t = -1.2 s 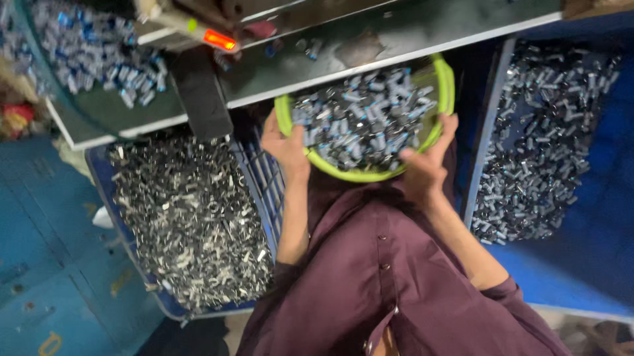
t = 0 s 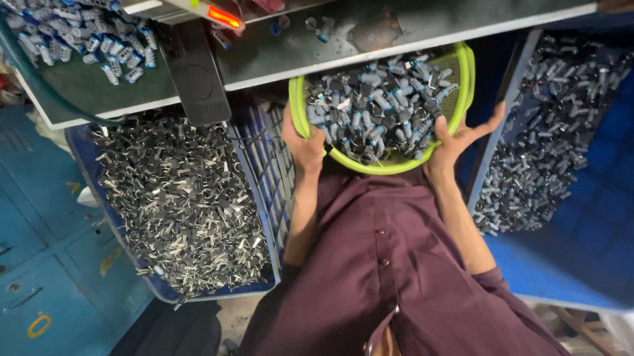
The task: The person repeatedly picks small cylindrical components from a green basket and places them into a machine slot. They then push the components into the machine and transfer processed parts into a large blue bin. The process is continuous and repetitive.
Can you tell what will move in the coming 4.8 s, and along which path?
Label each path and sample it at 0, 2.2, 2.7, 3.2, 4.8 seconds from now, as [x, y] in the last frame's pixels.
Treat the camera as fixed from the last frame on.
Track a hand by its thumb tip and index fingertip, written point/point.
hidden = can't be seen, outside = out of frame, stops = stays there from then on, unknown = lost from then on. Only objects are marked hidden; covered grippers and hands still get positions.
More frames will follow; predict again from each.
green plastic basket: [381, 111] [395, 114] stops
right hand: [436, 119]/[501, 107] [361, 151]/[363, 127] [418, 71]/[436, 32] outside outside

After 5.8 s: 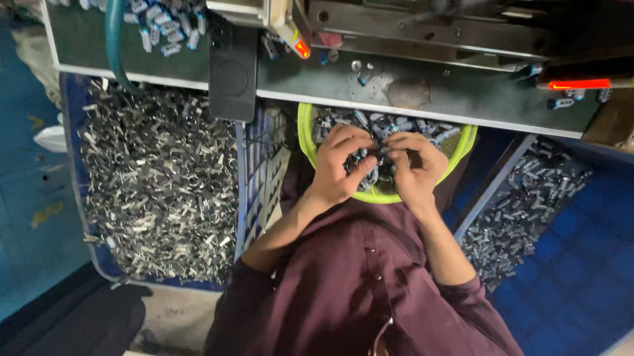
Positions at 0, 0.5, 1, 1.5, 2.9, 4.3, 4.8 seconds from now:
grey and blue cylindrical component: [384, 150] [413, 140] [448, 0] hidden hidden hidden hidden
left hand: [374, 159]/[371, 146] [365, 156]/[362, 154] [337, 147]/[342, 163] [351, 162]/[347, 148] [348, 140]/[362, 128] [350, 176]/[364, 172] [353, 290]/[400, 229]
right hand: [394, 146]/[395, 142] [411, 137]/[430, 137] [458, 12]/outside [371, 156]/[371, 148] [450, 63]/[439, 38] [464, 11]/[483, 17] unknown

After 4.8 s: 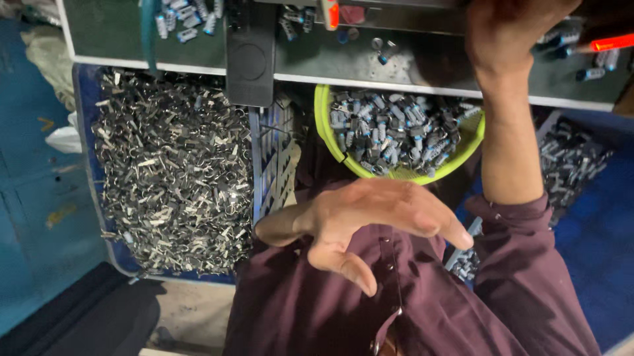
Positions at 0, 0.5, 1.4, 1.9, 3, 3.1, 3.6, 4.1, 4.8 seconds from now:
grey and blue cylindrical component: hidden hidden hidden [404, 142] [395, 137] [390, 136] [464, 100] hidden hidden
left hand: [371, 287]/[420, 223] [371, 139]/[369, 121] [378, 122]/[381, 116] [398, 144]/[399, 136] [368, 150]/[369, 151] [371, 152]/[370, 151] [380, 142]/[382, 133] [368, 137]/[368, 127] [384, 140]/[381, 133]

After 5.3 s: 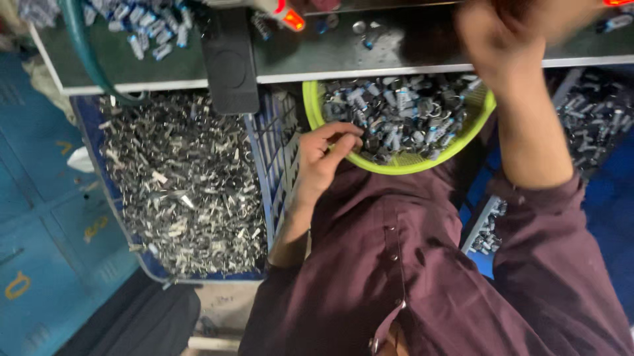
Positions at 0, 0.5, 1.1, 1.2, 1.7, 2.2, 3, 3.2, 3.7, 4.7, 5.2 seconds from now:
grey and blue cylindrical component: hidden hidden [392, 121] [393, 115] [409, 108] [418, 85] [410, 6] outside outside hidden hidden
left hand: [355, 139]/[359, 134] [406, 132]/[414, 109] [374, 136]/[380, 115] [378, 130]/[375, 115] [370, 140]/[377, 135] [347, 139]/[360, 110] [342, 143]/[332, 125] [335, 143]/[325, 128] [337, 143]/[327, 124] [341, 143]/[335, 124] [368, 151]/[370, 136]
right hand: [470, 1]/[481, 4] [468, 26]/[462, 18] [395, 121]/[405, 117] [398, 119]/[411, 110] [405, 111]/[426, 101] [415, 80]/[455, 67] outside [422, 33]/[411, 0] [353, 141]/[352, 129] [392, 22]/outside outside

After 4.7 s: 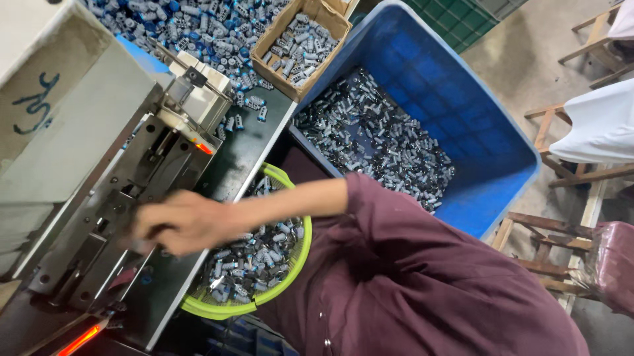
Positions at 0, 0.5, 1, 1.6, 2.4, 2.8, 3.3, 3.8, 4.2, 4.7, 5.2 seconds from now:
grey and blue cylindrical component: hidden hidden hidden [229, 284] hidden hidden [108, 212] hidden hidden hidden hidden
grey and blue cylindrical component: hidden hidden hidden hidden hidden hidden hidden [228, 301] [230, 293] [223, 280] [173, 251]
left hand: [233, 315]/[216, 309] [265, 280]/[251, 274] [234, 298]/[231, 292] [232, 295]/[222, 297] [231, 299]/[233, 292] [221, 319]/[234, 306] [216, 324]/[220, 321] [233, 305]/[218, 313] [235, 305]/[230, 315] [228, 343]/[227, 351] outside
right hand: [157, 242]/[138, 241] [132, 226]/[86, 206] [236, 288]/[221, 286] [232, 286]/[218, 282] [142, 239]/[110, 241] [133, 214]/[98, 203] [218, 299]/[196, 298] [236, 299]/[226, 298] [236, 301]/[232, 285] [228, 282]/[231, 270] [171, 233]/[170, 240]

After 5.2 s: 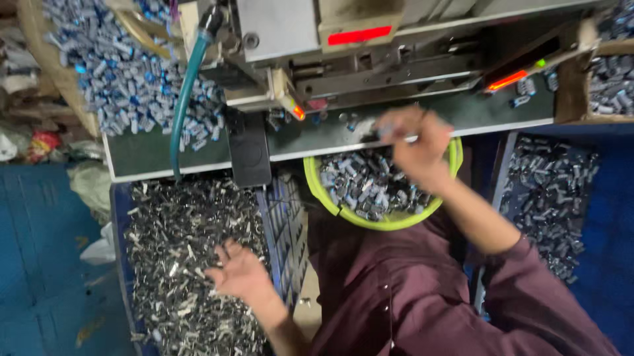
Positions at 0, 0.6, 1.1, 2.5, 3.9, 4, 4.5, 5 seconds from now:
grey and blue cylindrical component: hidden hidden hidden hidden [369, 206] [371, 204] [424, 123] hidden
left hand: [200, 271]/[216, 241] [309, 212]/[308, 207] [345, 185]/[362, 164] [350, 210]/[357, 226] [352, 214]/[357, 207] [356, 215]/[364, 207] [320, 228]/[333, 208] [369, 199]/[369, 195]
right hand: [398, 120]/[402, 124] [409, 98]/[400, 95] [395, 177]/[396, 175] [413, 88]/[405, 85] [375, 209]/[381, 198] [366, 205]/[378, 196] [432, 125]/[452, 123] [409, 94]/[409, 86]

